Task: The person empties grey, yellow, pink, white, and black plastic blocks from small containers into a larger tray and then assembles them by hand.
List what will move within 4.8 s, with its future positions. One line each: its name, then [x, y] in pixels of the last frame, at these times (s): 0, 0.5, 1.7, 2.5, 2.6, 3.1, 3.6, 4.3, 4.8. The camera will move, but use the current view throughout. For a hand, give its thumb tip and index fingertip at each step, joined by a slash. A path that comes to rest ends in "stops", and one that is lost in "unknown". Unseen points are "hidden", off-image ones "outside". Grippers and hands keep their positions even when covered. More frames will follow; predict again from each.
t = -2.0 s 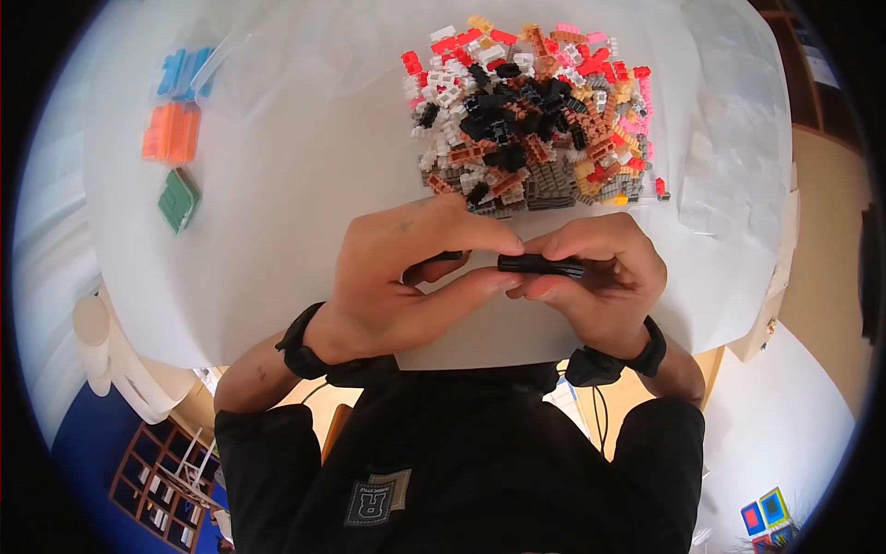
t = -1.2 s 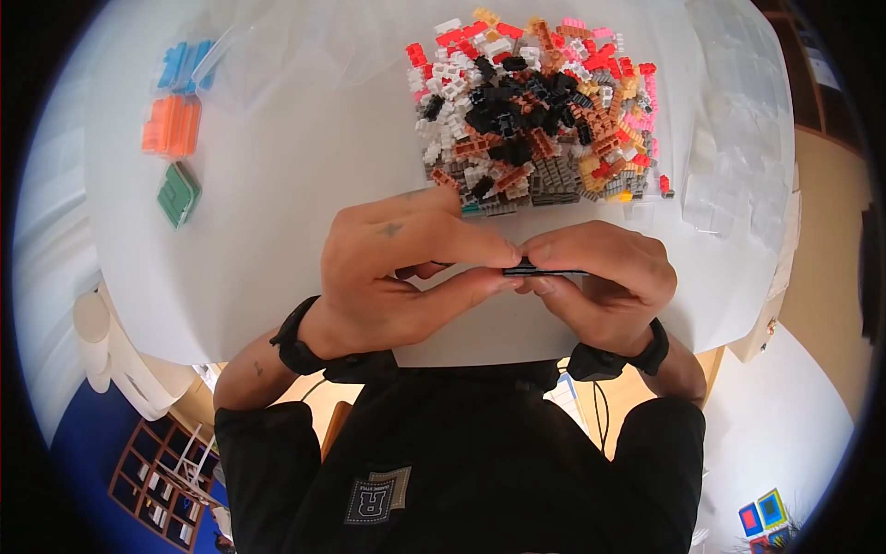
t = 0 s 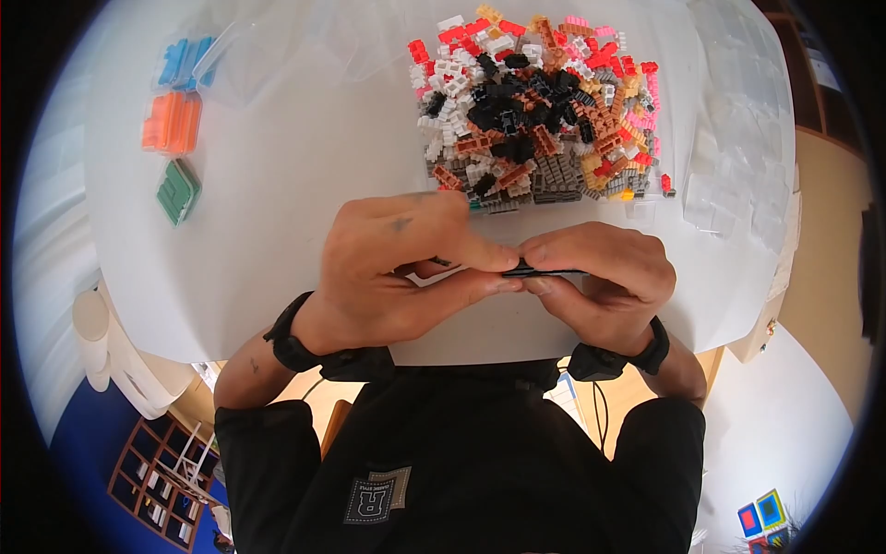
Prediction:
right hand: [528, 277]/[531, 254] [528, 272]/[536, 245] [526, 278]/[529, 255] [531, 272]/[541, 243] [528, 274]/[537, 244] [529, 274]/[534, 251] [530, 275]/[532, 248] [531, 272]/[546, 243] [529, 271]/[542, 247]

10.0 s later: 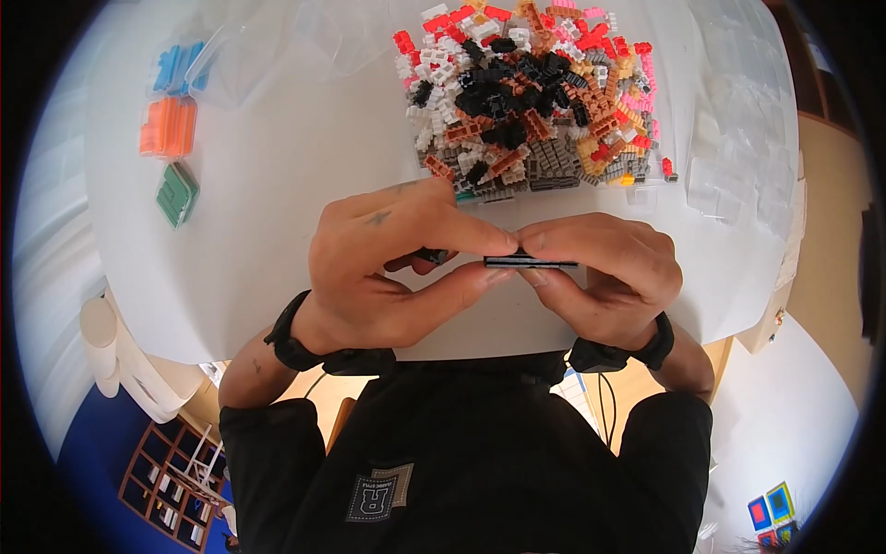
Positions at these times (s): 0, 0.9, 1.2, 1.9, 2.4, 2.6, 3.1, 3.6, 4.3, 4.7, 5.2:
long black block assembly: [530, 262] [515, 253] [514, 253] [515, 255] [552, 231] [562, 226] [574, 232] [572, 223] [565, 236] [564, 250] [564, 266]
flat black block strip: [433, 255] [426, 253] [428, 255] [429, 258] [467, 201] [469, 215] [469, 222] [444, 200] [467, 218] [468, 226] [501, 250]
left hand: [485, 270]/[489, 246] [487, 263]/[497, 230] [486, 264]/[498, 229] [488, 269]/[501, 231] [471, 245]/[512, 151] [476, 228]/[501, 162] [472, 242]/[491, 207] [475, 228]/[499, 177] [476, 249]/[488, 207] [484, 260]/[497, 224] [480, 259]/[503, 232]
right hand: [523, 267]/[526, 240] [524, 259]/[535, 227] [526, 259]/[536, 232] [525, 263]/[536, 232] [548, 250]/[567, 212] [552, 247]/[572, 209] [558, 253]/[578, 208] [562, 240]/[577, 198] [562, 248]/[574, 210] [550, 262]/[572, 226] [543, 264]/[558, 235]

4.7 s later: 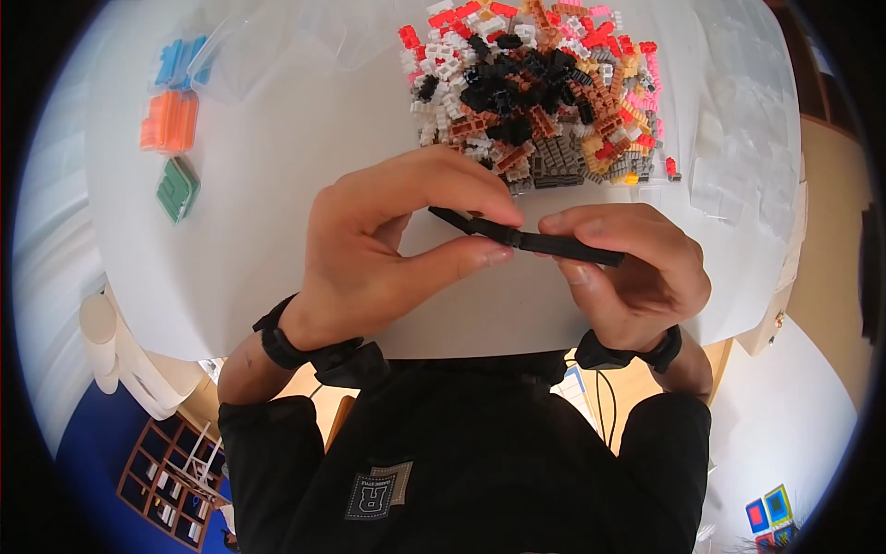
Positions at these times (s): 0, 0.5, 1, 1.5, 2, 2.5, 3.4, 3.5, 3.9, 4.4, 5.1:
long black block assembly: [570, 249] [570, 265] [575, 272] [576, 273] [578, 274] [578, 271] [573, 274] [574, 273] [573, 269] [571, 264] [558, 255]
flat black block strip: [473, 224] [507, 249] [510, 250] [510, 248] [511, 248] [512, 248] [513, 247] [513, 247] [513, 243] [513, 242] [505, 239]
right hand: [555, 262]/[579, 225] [548, 263]/[564, 234] [548, 270]/[571, 247] [547, 274]/[569, 250] [545, 274]/[571, 251] [545, 274]/[574, 249] [555, 268]/[566, 251] [557, 266]/[566, 249] [558, 267]/[568, 243] [552, 257]/[561, 235] [540, 249]/[536, 228]

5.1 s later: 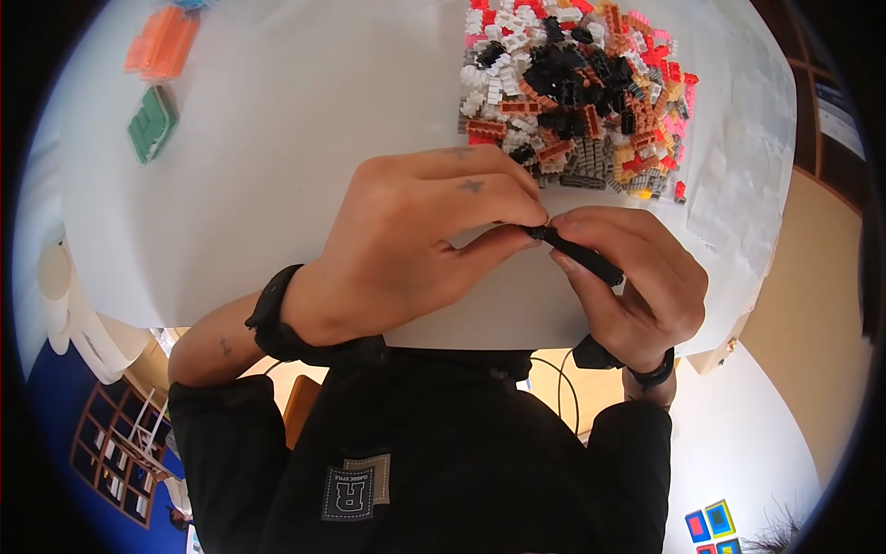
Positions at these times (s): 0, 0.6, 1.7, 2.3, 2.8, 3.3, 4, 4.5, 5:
long black block assembly: [584, 256] [581, 259] [579, 252] [568, 255] [575, 249] [578, 247] [607, 198] [616, 200] [608, 193]
flat black block strip: [532, 231] [538, 231] [538, 230] [535, 232] [534, 228] [527, 224] [543, 209] [541, 245] [539, 242]
left hand: [513, 237]/[531, 220] [514, 234]/[530, 219] [515, 234]/[531, 219] [513, 235]/[528, 220] [513, 232]/[529, 216] [513, 236]/[527, 216] [514, 231]/[527, 191] [539, 245]/[538, 237] [548, 235]/[541, 233]
right hand: [562, 247]/[569, 225] [579, 254]/[581, 226] [574, 248]/[574, 222] [577, 261]/[576, 233] [586, 256]/[575, 223] [582, 253]/[573, 217] [575, 227]/[581, 209] [603, 217]/[602, 210] [597, 203]/[597, 222]

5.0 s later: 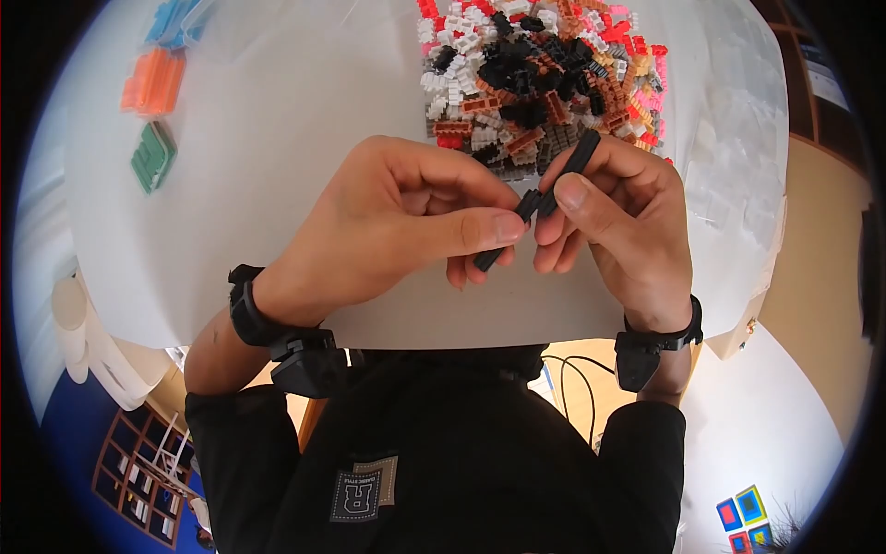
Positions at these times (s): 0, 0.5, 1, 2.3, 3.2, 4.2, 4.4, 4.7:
long black block assembly: [570, 172] [573, 162] [565, 205] [551, 221] [541, 225] [542, 207] stops
flat black block strip: [508, 230] [504, 224] [496, 212] [489, 223] [481, 225] [476, 186] [479, 184] [485, 179]
left hand: [513, 222]/[512, 222] [510, 205]/[524, 158] [499, 181]/[529, 177] [490, 236]/[508, 191] [491, 235]/[501, 196] [483, 221]/[501, 189] [483, 215]/[503, 187] [479, 214]/[500, 188]
right hand: [558, 183]/[566, 203] [573, 166]/[549, 171] [558, 216]/[561, 177] [538, 224]/[555, 197] [526, 232]/[543, 204] [530, 231]/[544, 207] stops

